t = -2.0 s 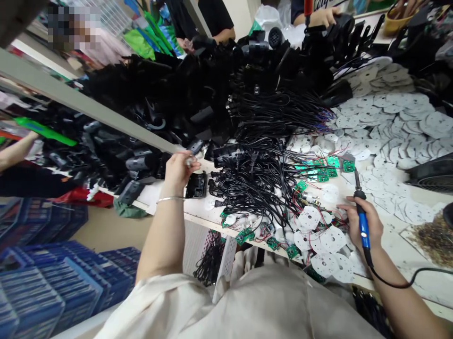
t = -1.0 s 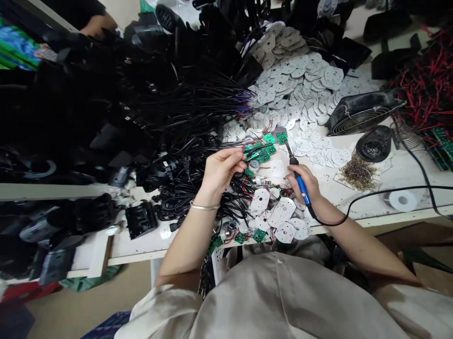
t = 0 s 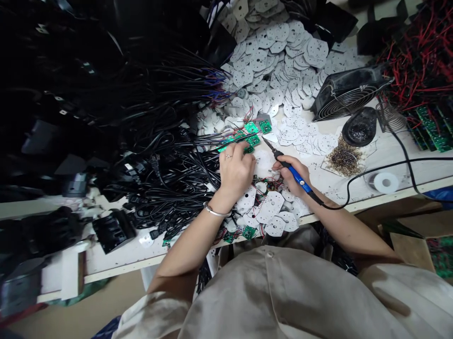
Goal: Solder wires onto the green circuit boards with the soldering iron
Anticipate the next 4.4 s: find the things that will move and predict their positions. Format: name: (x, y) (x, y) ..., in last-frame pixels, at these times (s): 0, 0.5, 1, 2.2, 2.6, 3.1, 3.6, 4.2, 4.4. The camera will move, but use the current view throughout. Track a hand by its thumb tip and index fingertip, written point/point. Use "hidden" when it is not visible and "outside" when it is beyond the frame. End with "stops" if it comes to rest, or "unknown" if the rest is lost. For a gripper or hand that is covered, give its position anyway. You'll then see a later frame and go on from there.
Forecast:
blue soldering iron: (294, 172) (310, 167) (303, 169) (301, 169) (301, 169) (372, 184) (380, 199) (379, 196) (352, 183)
right hand: (283, 170)/(277, 159) (296, 154)/(287, 160) (287, 158)/(280, 162) (284, 160)/(278, 163) (286, 160)/(279, 163) (359, 166)/(344, 160) (377, 180)/(365, 173) (379, 181)/(367, 174) (342, 166)/(328, 164)

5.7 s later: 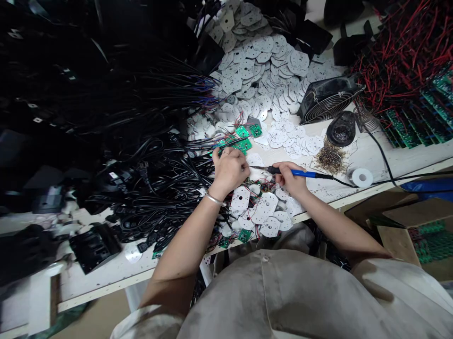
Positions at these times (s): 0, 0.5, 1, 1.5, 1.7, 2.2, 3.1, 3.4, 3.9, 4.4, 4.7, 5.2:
blue soldering iron: (294, 172) (298, 171) (307, 170) (286, 142) (287, 149) (289, 147) (283, 146) (280, 145) (283, 144) (298, 150) (281, 163) (274, 167)
flat white LED disc: hidden hidden hidden hidden hidden (276, 139) (271, 138) (269, 138) (266, 142) (276, 149) (262, 162) (257, 166)
left hand: (246, 167)/(246, 172) (246, 167)/(246, 172) (243, 168)/(247, 164) (237, 165)/(240, 166) (226, 181)/(231, 181) (213, 193)/(216, 188) (237, 168)/(231, 165) (240, 164)/(234, 164) (244, 170)/(246, 163) (242, 166)/(247, 167) (243, 166)/(245, 169) (247, 161)/(248, 165)
right hand: (280, 162)/(272, 167) (283, 160)/(276, 165) (296, 158)/(285, 158) (279, 142)/(276, 128) (280, 143)/(277, 132) (283, 141)/(279, 132) (275, 143)/(274, 130) (275, 143)/(275, 128) (274, 150)/(272, 131) (285, 144)/(282, 135) (270, 162)/(266, 151) (266, 161)/(260, 152)

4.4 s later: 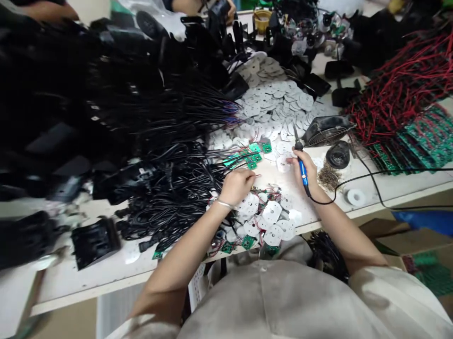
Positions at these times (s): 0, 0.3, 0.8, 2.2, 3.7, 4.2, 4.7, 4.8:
blue soldering iron: (302, 167) (286, 177) (280, 179) (298, 186) (299, 187) (301, 187) stops
flat white LED disc: (283, 164) (270, 174) (265, 177) (265, 172) stops
right hand: (291, 160)/(289, 153) (277, 174)/(274, 165) (274, 173)/(269, 165) (286, 178)/(281, 171) (287, 177)/(280, 180) (288, 176)/(281, 179) stops

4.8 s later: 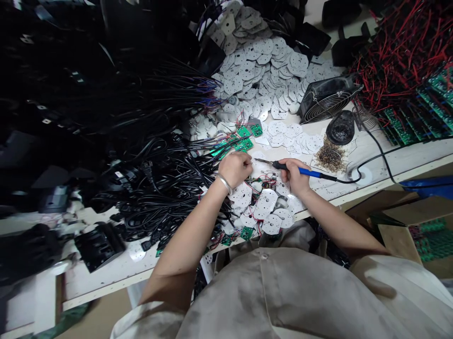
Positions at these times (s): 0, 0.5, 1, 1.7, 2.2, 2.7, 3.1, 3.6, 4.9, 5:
blue soldering iron: (301, 170) (298, 171) (293, 172) (294, 172) (298, 173) (279, 175) (280, 174) (284, 172) (280, 175) (279, 174)
small white round part with wires: hidden hidden hidden hidden hidden hidden hidden hidden (156, 170) (169, 172)
left hand: (247, 165)/(251, 167) (248, 162)/(251, 165) (248, 163)/(250, 166) (248, 163)/(250, 166) (248, 163)/(251, 166) (250, 166)/(251, 166) (252, 166)/(252, 164) (64, 211)/(78, 205) (142, 159)/(148, 161) (157, 157)/(162, 159)
right hand: (286, 159)/(278, 163) (283, 161)/(276, 165) (279, 163)/(272, 166) (279, 163)/(272, 167) (284, 161)/(277, 162) (270, 173)/(266, 163) (270, 172)/(269, 163) (272, 173)/(273, 160) (270, 172)/(268, 164) (270, 172)/(267, 164)

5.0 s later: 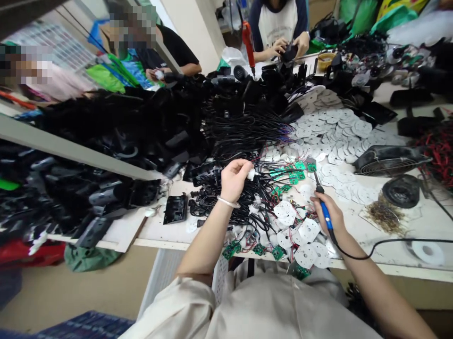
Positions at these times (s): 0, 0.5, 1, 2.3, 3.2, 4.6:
blue soldering iron: (324, 208) (323, 208) (323, 208) (341, 213) (355, 214) (413, 249)
small white round part with wires: (251, 174) (278, 181) hidden (284, 176) stops
left hand: (253, 162)/(250, 165) (283, 170)/(278, 170) (294, 178)/(294, 180) (300, 194)/(299, 197) stops
right hand: (316, 203)/(314, 196) (315, 203)/(312, 195) (316, 201)/(312, 194) (331, 205)/(325, 197) (341, 200)/(331, 203) (397, 224)/(380, 217)

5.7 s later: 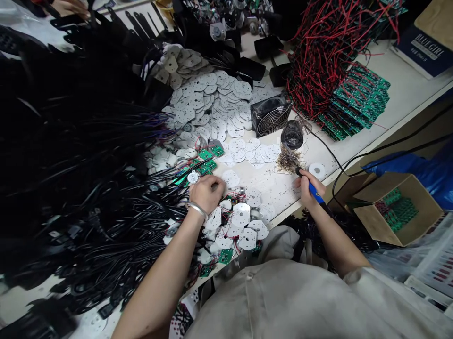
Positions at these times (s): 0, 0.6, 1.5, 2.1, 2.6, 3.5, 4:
blue soldering iron: (311, 186) (269, 184) (267, 185) (271, 183) (268, 185) (278, 181) (272, 176)
right hand: (305, 177)/(300, 172) (254, 177)/(250, 182) (251, 178)/(246, 184) (256, 176)/(250, 182) (252, 178)/(247, 184) (264, 172)/(256, 176) (260, 169)/(256, 162)

